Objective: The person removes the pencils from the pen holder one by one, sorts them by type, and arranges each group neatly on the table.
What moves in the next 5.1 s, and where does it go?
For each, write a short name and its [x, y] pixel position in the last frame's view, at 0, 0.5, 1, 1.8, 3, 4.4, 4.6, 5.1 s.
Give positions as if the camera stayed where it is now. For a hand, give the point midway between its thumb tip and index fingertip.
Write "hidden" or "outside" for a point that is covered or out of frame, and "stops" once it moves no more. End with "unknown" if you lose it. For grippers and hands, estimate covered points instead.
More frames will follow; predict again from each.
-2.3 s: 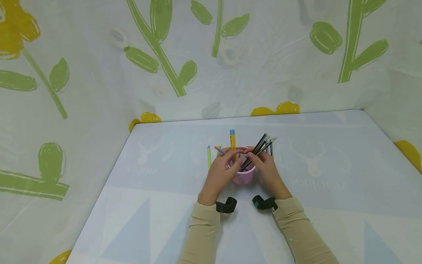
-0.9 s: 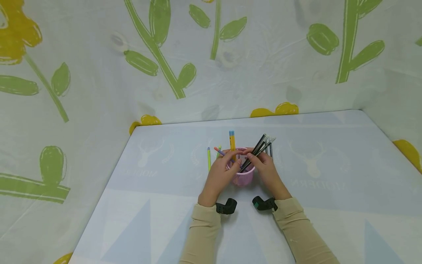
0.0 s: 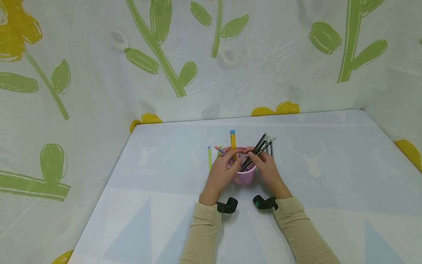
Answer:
purple pencil with orange eraser: [224, 154] [224, 154] [224, 154] [224, 154] [229, 155] [236, 152] stops
left hand: [241, 155] [241, 155] [241, 155] [241, 155] [234, 162] [236, 151] [235, 151] [230, 149]

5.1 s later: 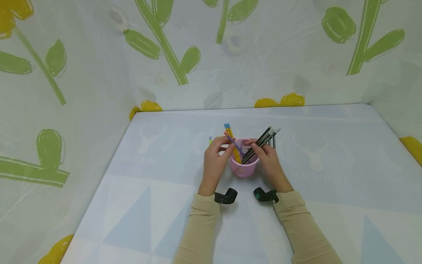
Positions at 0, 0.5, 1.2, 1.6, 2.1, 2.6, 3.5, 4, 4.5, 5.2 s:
yellow pencil with blue eraser: [233, 144] [229, 142] [226, 141] [215, 139] [195, 141] [203, 154] [206, 156] stops
left hand: [233, 142] [227, 139] [221, 137] [204, 132] [190, 135] [202, 147] [207, 140] [227, 144] [243, 148] [244, 148]

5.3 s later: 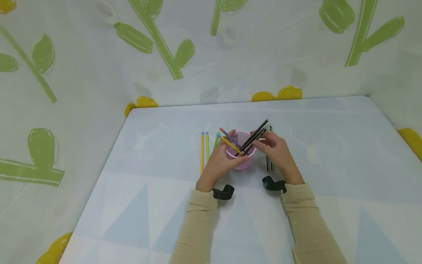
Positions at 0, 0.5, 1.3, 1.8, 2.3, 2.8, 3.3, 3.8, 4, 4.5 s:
yellow pencil with blue eraser: [230, 144] [230, 144] [230, 144] [230, 144] [230, 144] [230, 144] [226, 153] [224, 148] [220, 146] [190, 138]
black striped pencil: [255, 140] [265, 134] [294, 136] [280, 146] [277, 149] [274, 143] stops
left hand: [240, 143] [241, 142] [241, 143] [241, 144] [241, 144] [240, 143] [232, 138] [227, 138] [218, 146] [190, 132]
right hand: [252, 138] [265, 133] [298, 125] [281, 137] [278, 133] [257, 135] [242, 144] stops

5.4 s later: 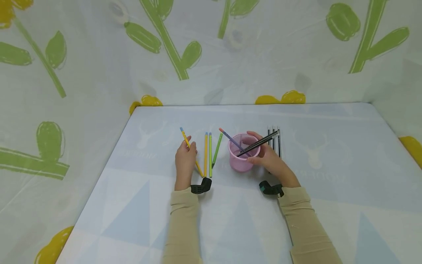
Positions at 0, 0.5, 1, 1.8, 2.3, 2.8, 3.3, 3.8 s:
yellow pencil with blue eraser: [192, 153] [201, 151] stops
black striped pencil: [258, 144] [258, 144] [258, 144] [258, 144] [258, 144] [257, 140] [258, 142] [268, 140]
left hand: [190, 138] [202, 147] [202, 144] [226, 140] [242, 147] stops
right hand: [247, 145] [246, 146] [246, 146] [247, 145] [247, 146] [253, 138] [256, 139] [266, 136]

